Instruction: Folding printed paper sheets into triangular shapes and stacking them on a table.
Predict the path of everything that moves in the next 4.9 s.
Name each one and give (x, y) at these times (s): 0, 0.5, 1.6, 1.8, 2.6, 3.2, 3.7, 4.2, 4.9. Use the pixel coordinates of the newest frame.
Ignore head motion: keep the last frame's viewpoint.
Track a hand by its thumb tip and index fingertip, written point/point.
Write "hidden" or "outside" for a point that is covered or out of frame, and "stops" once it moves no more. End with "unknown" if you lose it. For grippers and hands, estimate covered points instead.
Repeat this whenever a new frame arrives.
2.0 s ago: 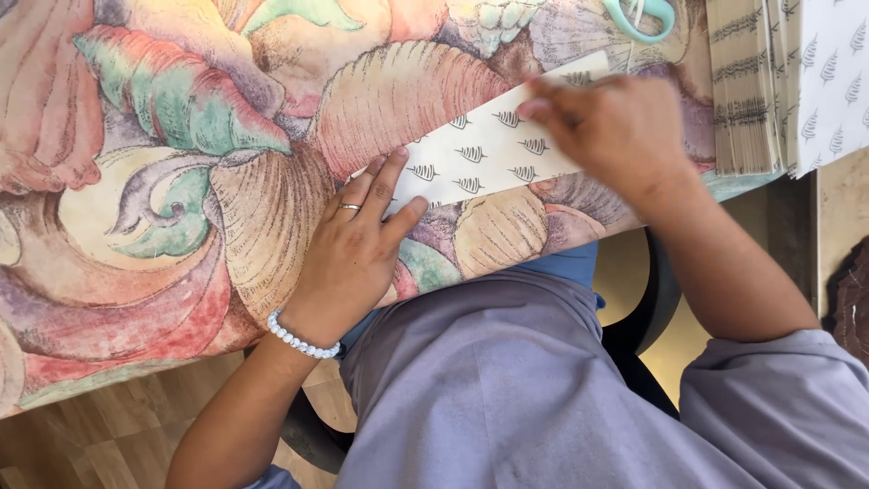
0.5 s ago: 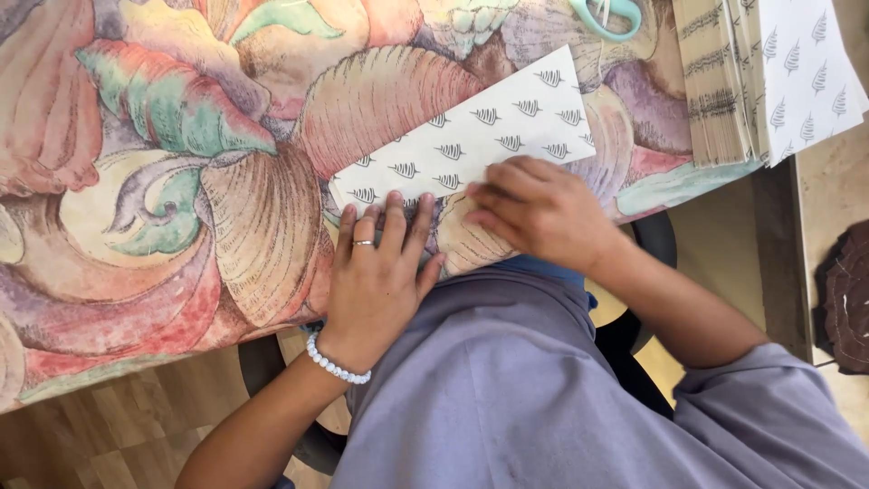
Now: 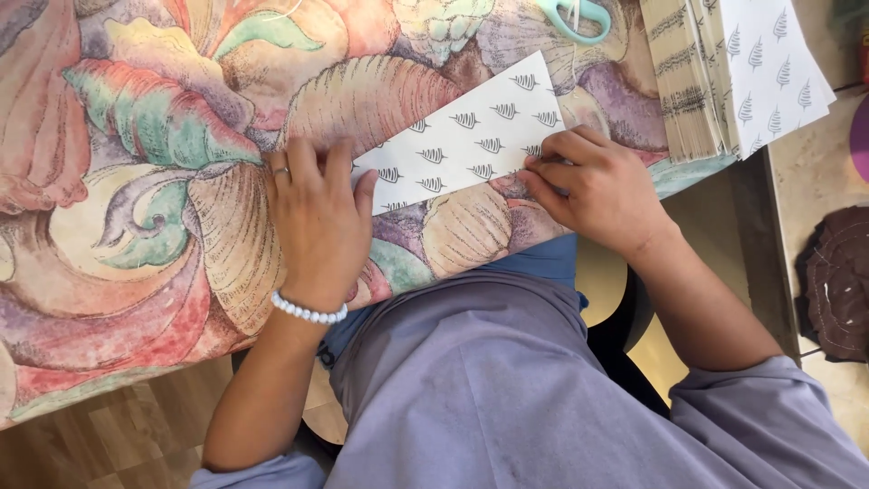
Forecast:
folded white paper with fern print: (459, 145) (459, 154) (499, 253) (628, 183) outside stops
left hand: (371, 171)/(346, 141) (394, 174)/(390, 178) (384, 246)/(377, 248) (263, 199)/(253, 193) outside outside outside outside outside
right hand: (522, 167)/(537, 175) (447, 186)/(453, 146) (574, 234)/(611, 234) (763, 162)/(750, 165) outside outside outside outside outside

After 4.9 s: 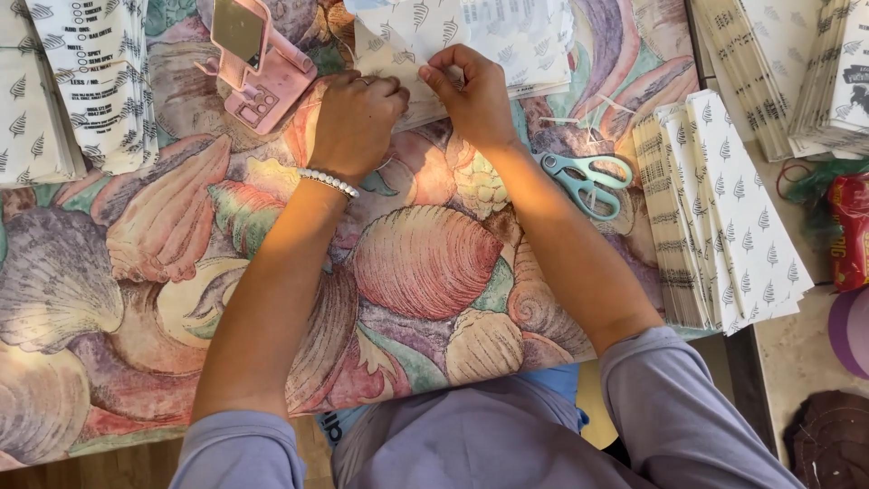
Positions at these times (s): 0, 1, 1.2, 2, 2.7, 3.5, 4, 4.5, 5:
white paper sheets with rooster logo and text: (455, 34) (435, 53) (413, 50) (214, 325) (416, 381) (449, 401) (443, 406) (461, 359) (464, 381)
left hand: (378, 111)/(394, 113) (396, 67)/(398, 61) (322, 13)/(386, 45) (245, 222)/(203, 280) (385, 309)/(395, 286) (391, 323)/(391, 296) (360, 297)/(357, 283) (361, 302)/(363, 294) (338, 281)/(348, 270)
right hand: (423, 68)/(429, 78) (449, 52)/outside (429, 100)/(424, 49) (471, 55)/(444, 30) (514, 267)/(536, 260) (542, 282)/(556, 223) (531, 292)/(614, 206) (540, 257)/(596, 215) (532, 273)/(580, 220)

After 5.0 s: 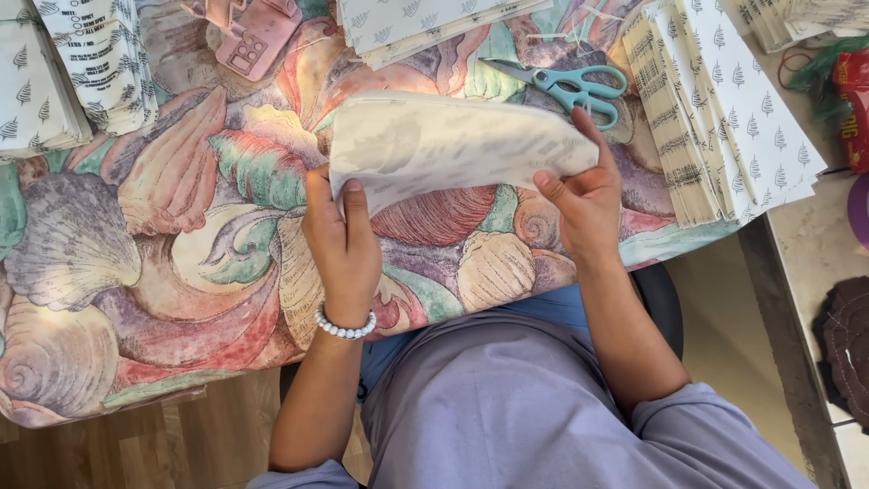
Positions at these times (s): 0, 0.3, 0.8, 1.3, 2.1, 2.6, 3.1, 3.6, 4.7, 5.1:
white paper sheets with rooster logo and text: (462, 143) (462, 140) (465, 152) (460, 142) (468, 146) (470, 150) (476, 157) (480, 153) (456, 249) (468, 211)
left hand: (343, 187)/(351, 178) (348, 190)/(359, 176) (354, 197)/(368, 183) (359, 191)/(374, 177) (362, 180)/(375, 175) (367, 187)/(370, 170) (356, 196)/(370, 184) (364, 189)/(374, 187) (343, 216)/(297, 177) (392, 187)/(397, 160)
right hand: (536, 172)/(579, 111) (533, 159)/(588, 103) (545, 162)/(587, 111) (539, 171)/(578, 115) (544, 166)/(573, 128) (541, 168)/(565, 131) (534, 170)/(560, 136) (547, 178)/(581, 110) (466, 167)/(463, 182) (427, 167)/(441, 171)

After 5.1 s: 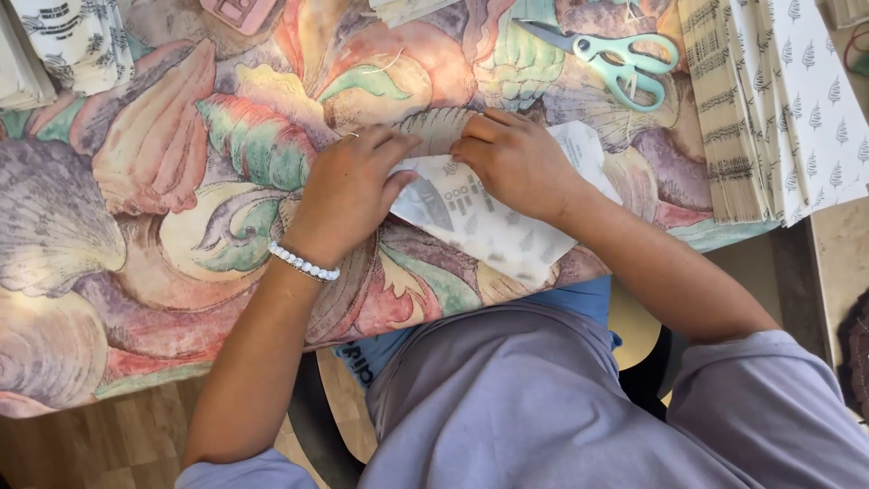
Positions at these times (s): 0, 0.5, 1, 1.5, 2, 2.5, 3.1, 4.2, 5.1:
white paper sheets with rooster logo and text: (496, 204) (486, 201) (479, 212) (485, 177) (491, 186) (504, 205) (504, 187) (500, 185) (477, 191)
left hand: (412, 173)/(418, 142) (381, 169)/(391, 167) (404, 185)/(365, 129) (395, 198)/(395, 185) (373, 210)/(383, 200) (418, 227)/(431, 217) (418, 232)/(429, 230) (352, 228)/(360, 207) (359, 227)/(365, 207)
right hand: (452, 152)/(467, 156) (466, 152)/(466, 158) (481, 151)/(462, 155) (573, 171)/(599, 85) (572, 159)/(607, 117) (592, 170)/(631, 125) (621, 178)/(645, 136) (549, 182)/(586, 161) (522, 172)/(543, 149)

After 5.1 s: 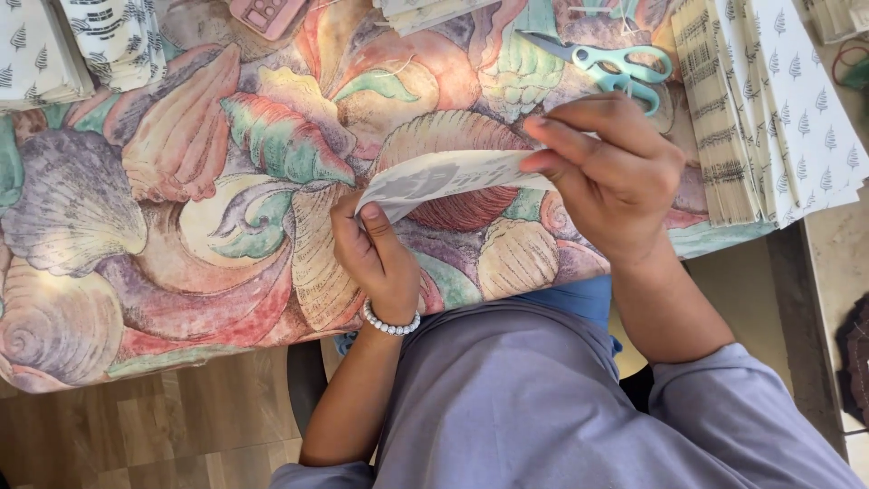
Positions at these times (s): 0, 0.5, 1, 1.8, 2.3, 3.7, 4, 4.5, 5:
white paper sheets with rooster logo and text: (475, 174) (469, 168) (491, 225) (489, 200) (483, 197) (492, 199) (491, 211) stops
left hand: (364, 208)/(371, 191) (365, 212)/(374, 194) (407, 230)/(358, 199) (390, 149)/(400, 154) (383, 152)/(397, 149) (406, 151)/(419, 144) (423, 185)/(429, 157) (418, 196)/(430, 149) (413, 196)/(440, 148)
right hand: (517, 154)/(534, 129) (508, 140)/(508, 132) (468, 137)/(469, 143) (449, 141)/(453, 141) (459, 141)/(459, 147) (457, 160)/(436, 160) (474, 146)/(464, 160) (588, 124)/(534, 133) (553, 147)/(499, 143)

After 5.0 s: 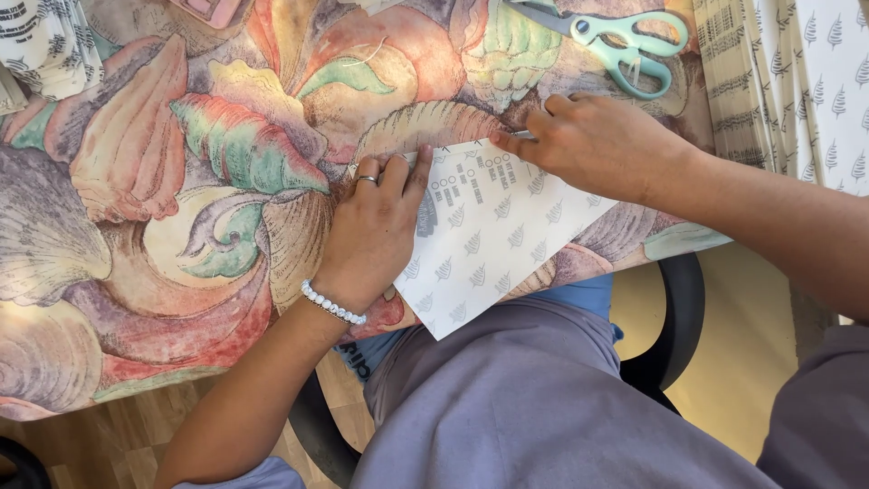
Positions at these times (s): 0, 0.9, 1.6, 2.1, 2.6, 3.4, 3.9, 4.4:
white paper sheets with rooster logo and text: (482, 217) (485, 209) (488, 209) (488, 208) (489, 210) (501, 205) (502, 201) (549, 159)
left hand: (399, 200)/(426, 146) (425, 199)/(436, 146) (425, 201)/(442, 149) (408, 199)/(434, 152) (406, 199)/(436, 151) (474, 170)/(502, 130) (503, 160)/(501, 131) (490, 159)/(471, 174)
right hand: (555, 136)/(493, 134) (568, 139)/(566, 131) (580, 135)/(570, 128) (487, 150)/(479, 148) (461, 153)/(457, 152) (591, 128)/(592, 102) (593, 122)/(589, 125) (575, 184)/(606, 95)

